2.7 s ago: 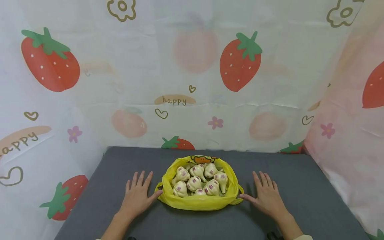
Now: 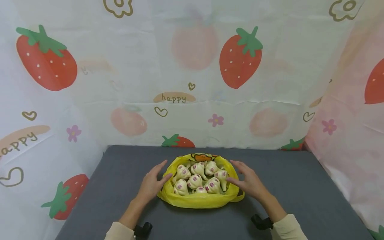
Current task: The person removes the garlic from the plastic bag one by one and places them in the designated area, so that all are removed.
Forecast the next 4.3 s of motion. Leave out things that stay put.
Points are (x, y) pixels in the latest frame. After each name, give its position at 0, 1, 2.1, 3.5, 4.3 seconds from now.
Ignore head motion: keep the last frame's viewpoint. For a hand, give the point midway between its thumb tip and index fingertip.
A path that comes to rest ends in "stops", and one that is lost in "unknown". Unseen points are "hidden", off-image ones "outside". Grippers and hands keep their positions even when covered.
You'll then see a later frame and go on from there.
white garlic bulb with purple marks: (221, 177) (221, 177) (221, 177) (220, 174) (224, 168)
right hand: (223, 166) (218, 169) (217, 170) (215, 170) (220, 164)

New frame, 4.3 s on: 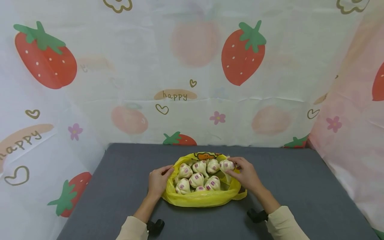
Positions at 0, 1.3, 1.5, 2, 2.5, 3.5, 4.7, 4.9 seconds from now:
white garlic bulb with purple marks: (226, 167) (245, 159) (246, 158) (251, 158) (255, 158) stops
right hand: (222, 162) (240, 155) (241, 154) (245, 154) (248, 154) (249, 154) (247, 153) (243, 153)

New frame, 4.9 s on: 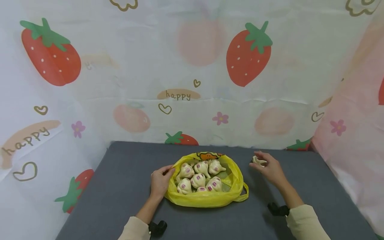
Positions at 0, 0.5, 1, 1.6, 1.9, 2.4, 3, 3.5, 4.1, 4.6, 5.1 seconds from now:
right hand: (246, 155) (238, 158) (228, 161) (219, 165) (216, 167) (210, 171) (209, 176) (208, 177) (208, 177) (208, 174) (210, 171)

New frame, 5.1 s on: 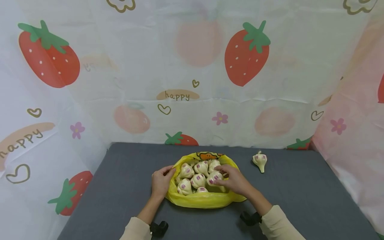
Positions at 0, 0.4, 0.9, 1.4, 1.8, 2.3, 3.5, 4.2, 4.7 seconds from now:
white garlic bulb with purple marks: (215, 179) (216, 175) (219, 170) (225, 162) (229, 158) (234, 155) (249, 152) (258, 150) (265, 150)
right hand: (210, 171) (211, 168) (213, 164) (219, 157) (224, 153) (228, 150) (243, 146) (251, 145) (258, 144)

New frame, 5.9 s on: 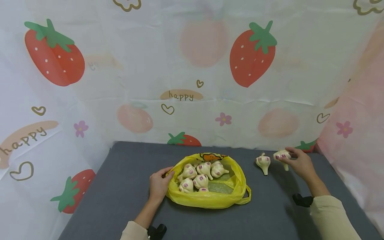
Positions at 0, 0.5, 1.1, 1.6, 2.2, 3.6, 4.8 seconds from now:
right hand: (273, 150) (274, 152) (273, 156) (273, 156) (276, 155) (256, 146) (229, 155)

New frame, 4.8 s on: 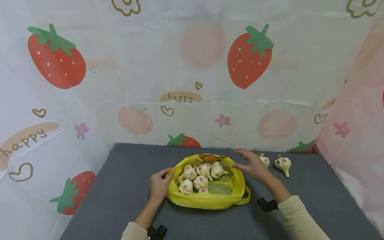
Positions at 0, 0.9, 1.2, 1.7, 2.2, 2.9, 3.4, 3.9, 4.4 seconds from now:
white garlic bulb with purple marks: (217, 171) (217, 171) (217, 171) (216, 171) (216, 172) (216, 172) (216, 170) (219, 167) (224, 163)
right hand: (228, 156) (216, 162) (214, 164) (212, 165) (210, 167) (209, 168) (210, 166) (214, 163) (219, 159)

